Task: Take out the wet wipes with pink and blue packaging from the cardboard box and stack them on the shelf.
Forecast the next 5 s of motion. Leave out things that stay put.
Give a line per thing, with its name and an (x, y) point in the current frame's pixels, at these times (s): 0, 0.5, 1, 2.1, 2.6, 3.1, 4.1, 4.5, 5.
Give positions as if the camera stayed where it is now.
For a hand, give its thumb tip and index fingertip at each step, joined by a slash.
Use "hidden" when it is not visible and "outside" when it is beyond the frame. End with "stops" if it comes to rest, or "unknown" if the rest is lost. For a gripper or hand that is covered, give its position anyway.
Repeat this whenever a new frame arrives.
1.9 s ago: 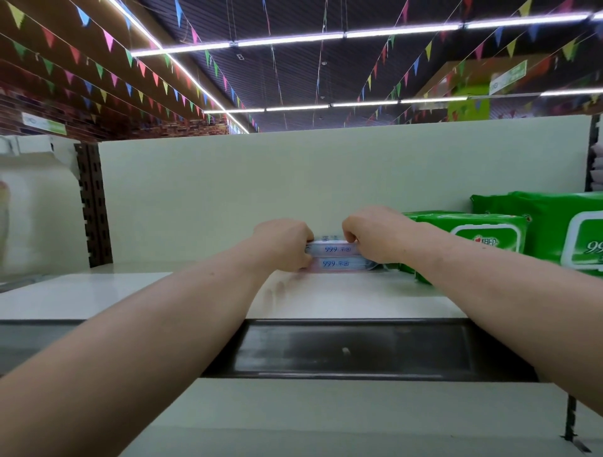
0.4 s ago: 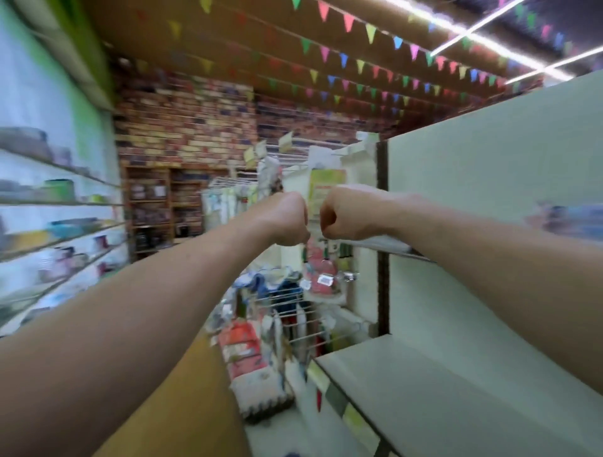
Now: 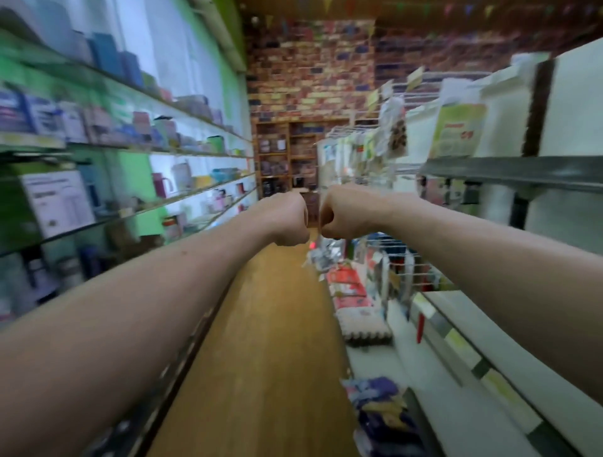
left hand: (301, 234)/(302, 236) outside unknown
right hand: (327, 229)/(333, 238) outside unknown

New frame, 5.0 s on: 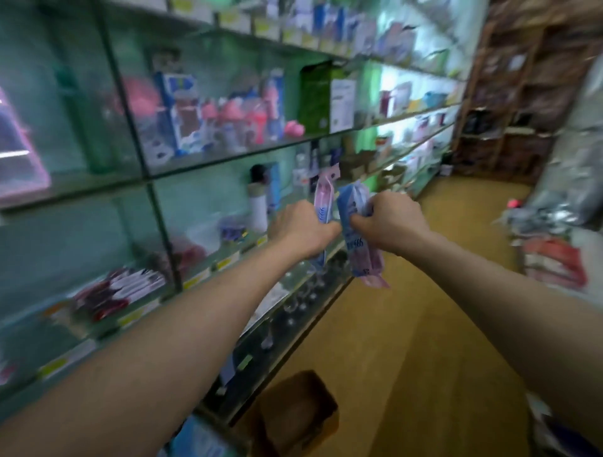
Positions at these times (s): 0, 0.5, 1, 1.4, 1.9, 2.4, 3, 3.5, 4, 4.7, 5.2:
pink and blue wet wipes pack: (361, 234) outside outside hidden hidden hidden hidden hidden hidden hidden hidden
pink and blue wet wipes pack: (323, 209) (595, 102) outside outside hidden hidden hidden hidden hidden hidden hidden
left hand: (336, 225)/(318, 235) outside/(588, 122) outside outside unknown
right hand: (355, 212)/(373, 226) outside outside unknown

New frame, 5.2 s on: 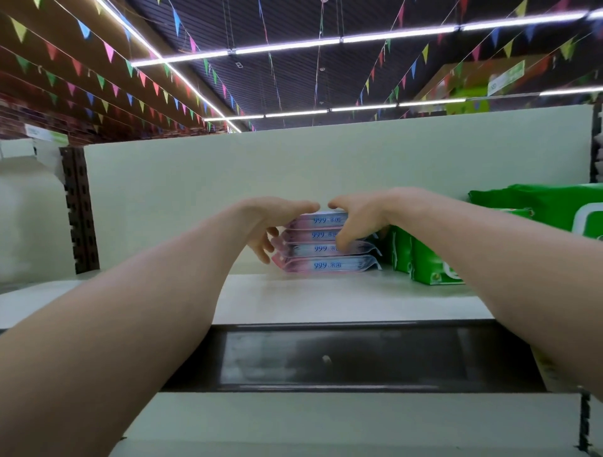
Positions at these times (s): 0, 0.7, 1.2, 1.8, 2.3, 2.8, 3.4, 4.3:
left hand: (320, 206)/(297, 229) (310, 207)/(289, 219) (291, 250)/(294, 232) (287, 265)/(293, 225) (304, 257)/(297, 226) (293, 247)/(296, 236) (290, 234)/(299, 228) (227, 248)/(221, 220)
right hand: (341, 249)/(328, 207) (353, 239)/(332, 216) (361, 258)/(343, 224) (363, 248)/(346, 222) (359, 249)/(342, 220) (356, 250)/(342, 225) (359, 242)/(351, 225) (264, 237)/(263, 222)

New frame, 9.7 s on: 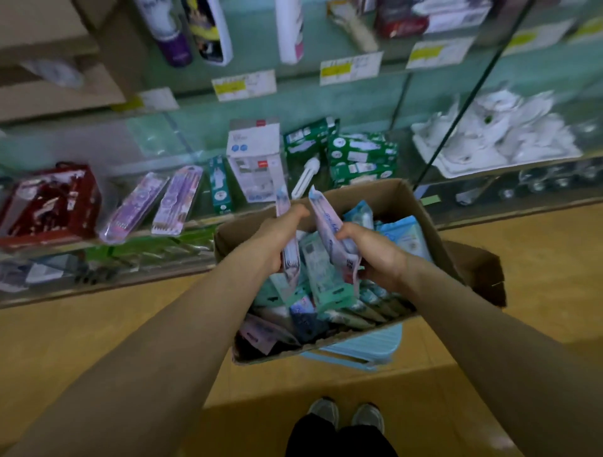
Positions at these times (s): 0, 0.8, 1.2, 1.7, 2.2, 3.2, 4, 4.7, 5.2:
pink and blue wet wipes pack: (285, 226) outside hidden hidden hidden hidden hidden hidden hidden
left hand: (312, 207)/(307, 223) outside unknown
right hand: (332, 236)/(330, 243) outside unknown

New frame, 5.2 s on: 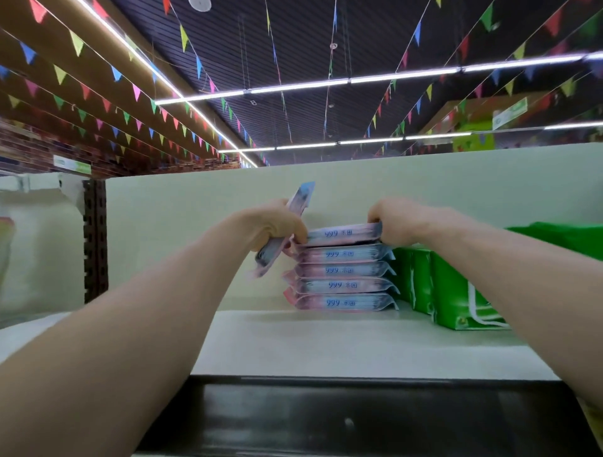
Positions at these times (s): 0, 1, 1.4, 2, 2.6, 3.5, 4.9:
pink and blue wet wipes pack: (285, 229) (323, 206) (334, 210) (339, 223) (338, 223) (338, 225) hidden
left hand: (302, 243)/(299, 227) (308, 229)/(314, 215) (300, 222)/(295, 217) (319, 221)/(325, 218) (313, 237)/(320, 219) (323, 235)/(330, 228) unknown
right hand: (387, 234)/(377, 238) (336, 198)/(329, 199) (372, 199)/(359, 203) (352, 225)/(344, 220) (361, 233)/(347, 214) (351, 239)/(348, 227) outside

